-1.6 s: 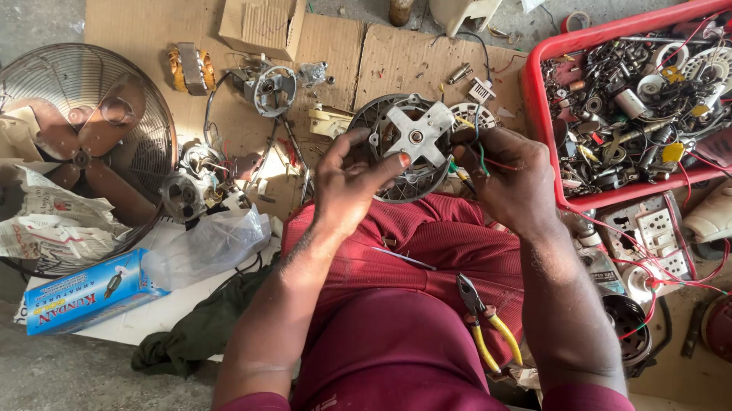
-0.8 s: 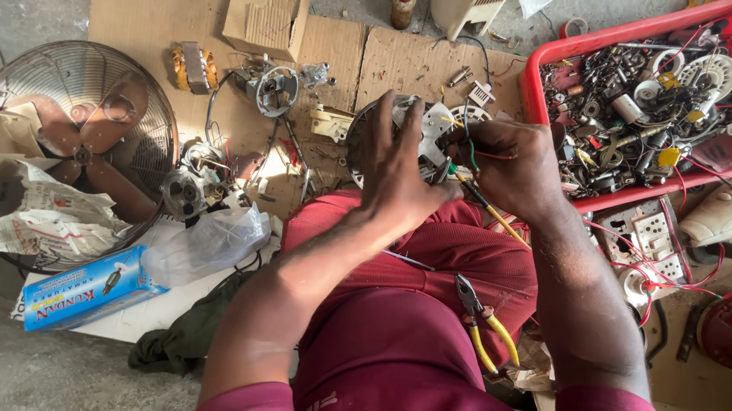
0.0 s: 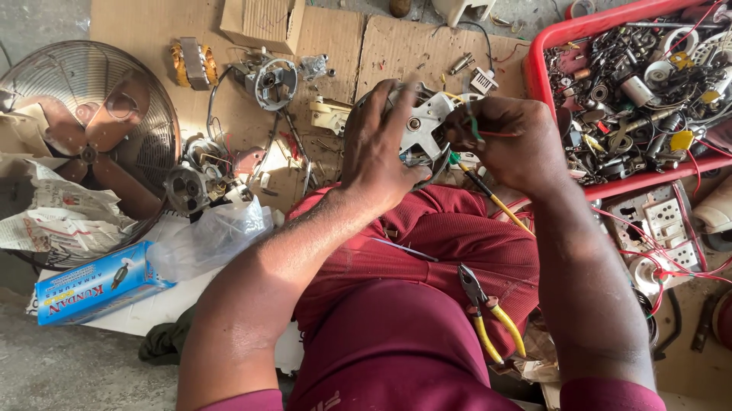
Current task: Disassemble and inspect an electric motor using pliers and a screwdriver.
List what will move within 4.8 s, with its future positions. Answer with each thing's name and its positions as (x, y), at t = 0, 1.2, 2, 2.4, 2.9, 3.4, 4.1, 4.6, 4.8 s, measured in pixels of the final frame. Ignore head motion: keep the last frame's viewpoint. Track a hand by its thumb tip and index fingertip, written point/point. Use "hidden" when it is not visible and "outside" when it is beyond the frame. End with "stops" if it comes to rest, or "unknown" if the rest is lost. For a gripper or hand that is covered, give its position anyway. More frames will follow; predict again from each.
silver electric motor with wires: (419, 128) (425, 131) (423, 137) (419, 145) (418, 143) (420, 140) (418, 140) (419, 136) (417, 133)
left hand: (429, 172)/(409, 77) (394, 72)/(402, 124) (417, 200)/(380, 102) (408, 185)/(386, 111) (407, 183)/(384, 114) (404, 179)/(386, 119) (405, 175)/(383, 108) stops
right hand: (449, 133)/(467, 128) (423, 48)/(420, 99) (484, 109)/(478, 79) (439, 188)/(403, 95) (435, 183)/(402, 103) (430, 182)/(410, 98) (411, 175)/(421, 90) (416, 188)/(427, 84) (428, 180)/(442, 131)

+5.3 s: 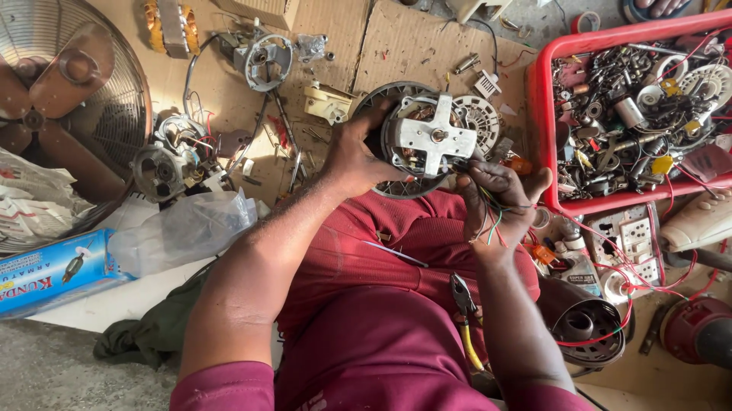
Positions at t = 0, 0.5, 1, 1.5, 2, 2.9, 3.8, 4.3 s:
silver electric motor with wires: (431, 137) (430, 133) (433, 136) (434, 141) (433, 130) (499, 161) (504, 172) (510, 195)
left hand: (407, 176)/(391, 102) (407, 174)/(388, 98) (410, 120)/(401, 97) (411, 130)/(397, 96) (405, 110)/(407, 101) (496, 108)/(511, 123) (495, 146)/(504, 135) (521, 213)/(501, 170)
right hand: (459, 178)/(469, 173) (490, 167)/(489, 159) (475, 146)/(468, 117) (468, 147)/(466, 114) (473, 128)/(466, 96) (586, 145)/(535, 122) (579, 160)/(537, 129) (523, 189)/(551, 136)

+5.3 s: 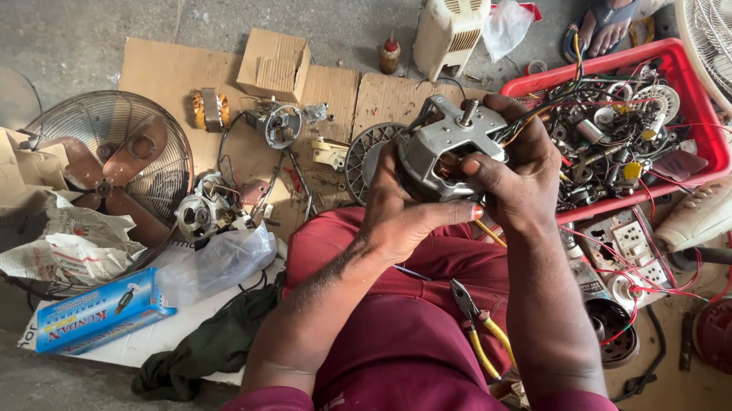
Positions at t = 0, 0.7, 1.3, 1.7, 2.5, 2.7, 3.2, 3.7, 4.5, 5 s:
silver electric motor with wires: (450, 148) (449, 153) (430, 167) (431, 167) (419, 160) (419, 156) (423, 152) (419, 153) (405, 167) (409, 205)
yellow-handled pliers: (475, 319) (475, 319) (475, 319) (476, 326) (492, 208) (517, 198) (555, 190) (502, 195) (576, 221) (553, 227)
left hand: (472, 210)/(431, 142) (469, 211)/(456, 153) (405, 159)/(423, 143) (402, 155)/(414, 145) (389, 149)/(403, 143) (389, 145)/(400, 141) (398, 129)/(409, 135) (390, 139)/(395, 142) (363, 149)/(382, 135) (384, 186)/(415, 170)
right hand: (468, 165)/(493, 103) (469, 163)/(476, 107) (518, 279)/(527, 267) (487, 352)/(493, 360) (511, 245)/(511, 245) (545, 238)/(524, 194) (559, 257)/(512, 229) (506, 240)/(481, 241) (631, 284)/(578, 243) (558, 268)/(547, 237)

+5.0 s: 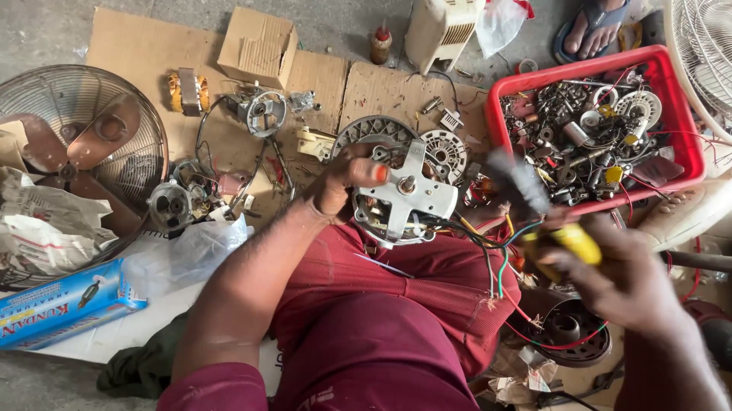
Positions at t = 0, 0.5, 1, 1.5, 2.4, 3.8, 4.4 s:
silver electric motor with wires: (401, 194) (402, 200) (364, 149) (374, 156) (386, 158) (398, 161) (395, 157)
yellow-handled pliers: (546, 223) (488, 232) (451, 264) (447, 263) (448, 279) (462, 278) (459, 318)
left hand: (376, 173)/(408, 157) (381, 178)/(403, 168) (312, 118)/(379, 123) (325, 131)/(393, 137) (337, 131)/(400, 147) (345, 136)/(411, 141) (353, 132)/(414, 143)
right hand: (544, 262)/(535, 231) (513, 273)/(506, 258) (458, 303)/(450, 289) (442, 300)/(447, 270) (465, 324)/(427, 295) (472, 339)/(457, 317) (514, 343)/(521, 326)

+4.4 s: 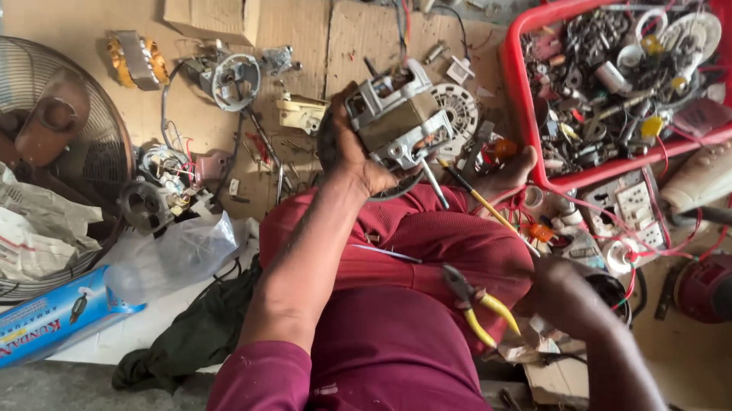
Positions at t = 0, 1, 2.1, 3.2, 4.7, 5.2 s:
silver electric motor with wires: (396, 116) (386, 118) (386, 116) (399, 114) (356, 110) (347, 112)
left hand: (342, 87)/(419, 98) (325, 100)/(395, 89) (321, 109)/(400, 99) (330, 98)/(394, 88) (277, 91)/(346, 71) (293, 97)/(338, 78)
right hand: (521, 309)/(529, 290) (456, 174)/(447, 198) (444, 182)/(448, 170) (457, 183)/(444, 198) (460, 178)/(461, 163) (419, 156)/(428, 134)

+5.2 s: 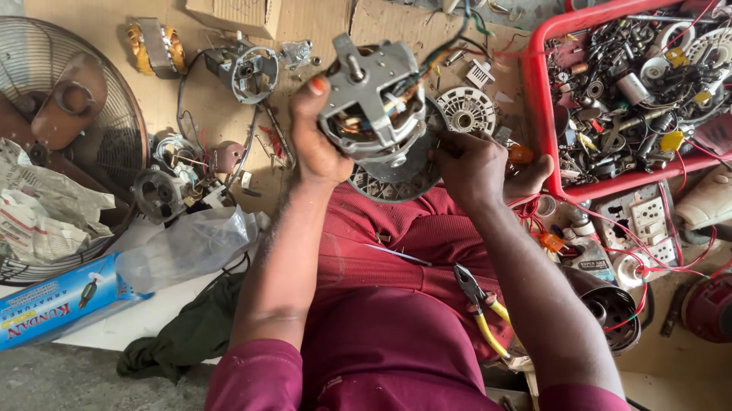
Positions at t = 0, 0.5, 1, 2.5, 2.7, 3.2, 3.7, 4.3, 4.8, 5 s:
silver electric motor with wires: (373, 103) (385, 102) (405, 116) (405, 133) stops
long thin metal bolt: hidden hidden hidden hidden hidden (433, 232) (433, 229) (422, 237) (419, 237) (409, 255)
left hand: (315, 85)/(361, 68) (331, 85)/(361, 76) (366, 97)/(381, 92) (409, 246)/(412, 247) (408, 261)/(415, 262) (411, 235)/(414, 234) (412, 231)/(411, 229) (402, 241)/(408, 232) (416, 247)/(420, 226) (417, 277)/(423, 230)
right hand: (435, 152)/(445, 130) (455, 147)/(452, 141) (422, 174)/(430, 171) (421, 252)/(423, 244) (424, 264)/(424, 239) (453, 227)/(455, 213) (450, 231)/(463, 224) (438, 255)/(439, 241) (437, 248)/(439, 238) (440, 282)/(434, 270)

